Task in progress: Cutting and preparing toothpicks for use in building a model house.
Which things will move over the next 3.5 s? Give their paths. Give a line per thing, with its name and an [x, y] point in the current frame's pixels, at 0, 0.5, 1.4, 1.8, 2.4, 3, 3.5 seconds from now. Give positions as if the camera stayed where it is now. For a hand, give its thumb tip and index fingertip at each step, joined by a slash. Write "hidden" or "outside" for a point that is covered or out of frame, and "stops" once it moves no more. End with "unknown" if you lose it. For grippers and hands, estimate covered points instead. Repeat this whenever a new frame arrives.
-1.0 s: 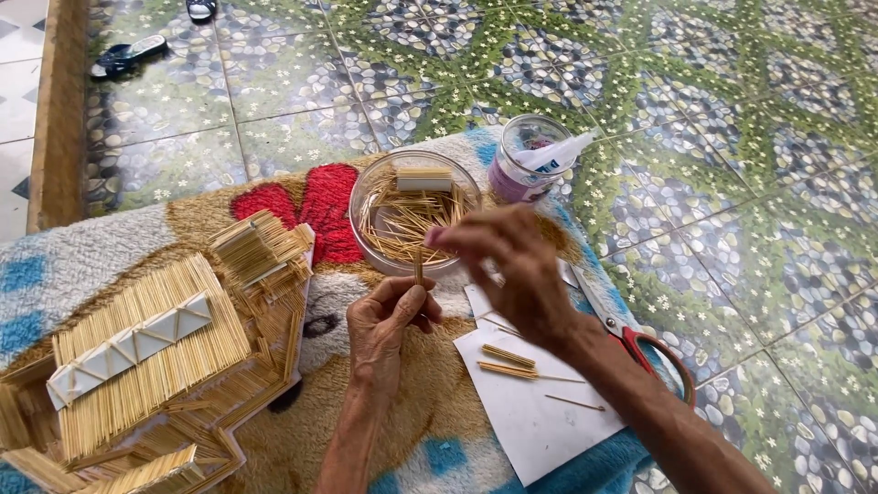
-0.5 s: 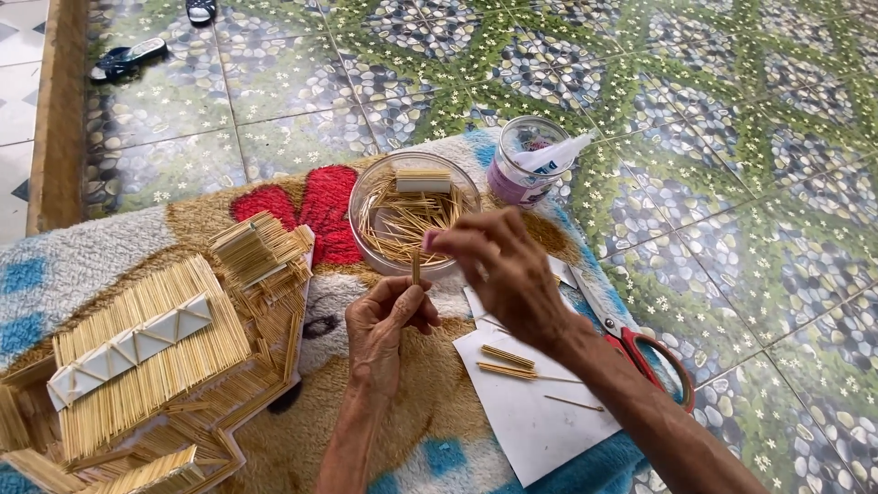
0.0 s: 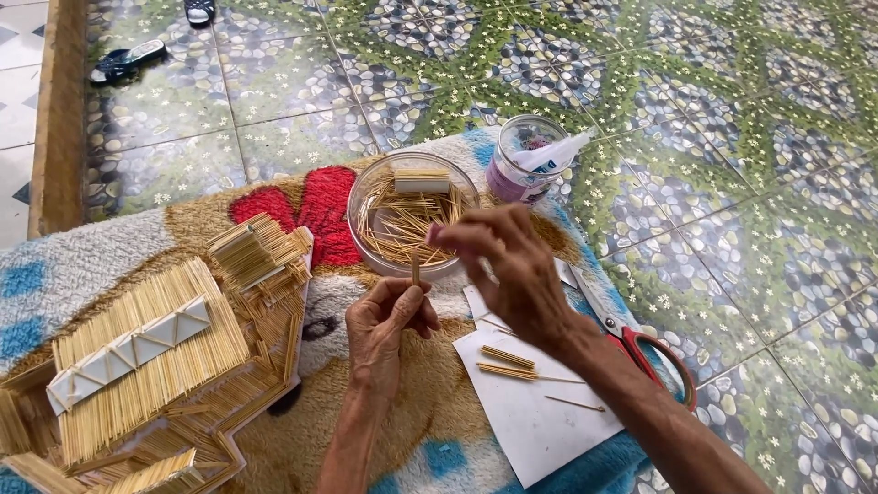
pink sanding block: [442, 237] [458, 248] [452, 310] [446, 327] [446, 327] [444, 327] [397, 266]
small bundle of toothpicks: [416, 272] [414, 272] [396, 268] [407, 268] [422, 275] [396, 268] hidden
left hand: [415, 290]/[424, 289] [416, 288]/[426, 291] [398, 281]/[413, 283] [411, 282]/[426, 280] [424, 285]/[432, 281] [404, 279]/[403, 274] [404, 283]/[407, 282]
right hand: [457, 247]/[435, 239] [461, 259]/[449, 242] [457, 322]/[445, 304] [435, 269]/[416, 217] [424, 256]/[426, 255] [445, 339]/[437, 314] [418, 270]/[394, 269]

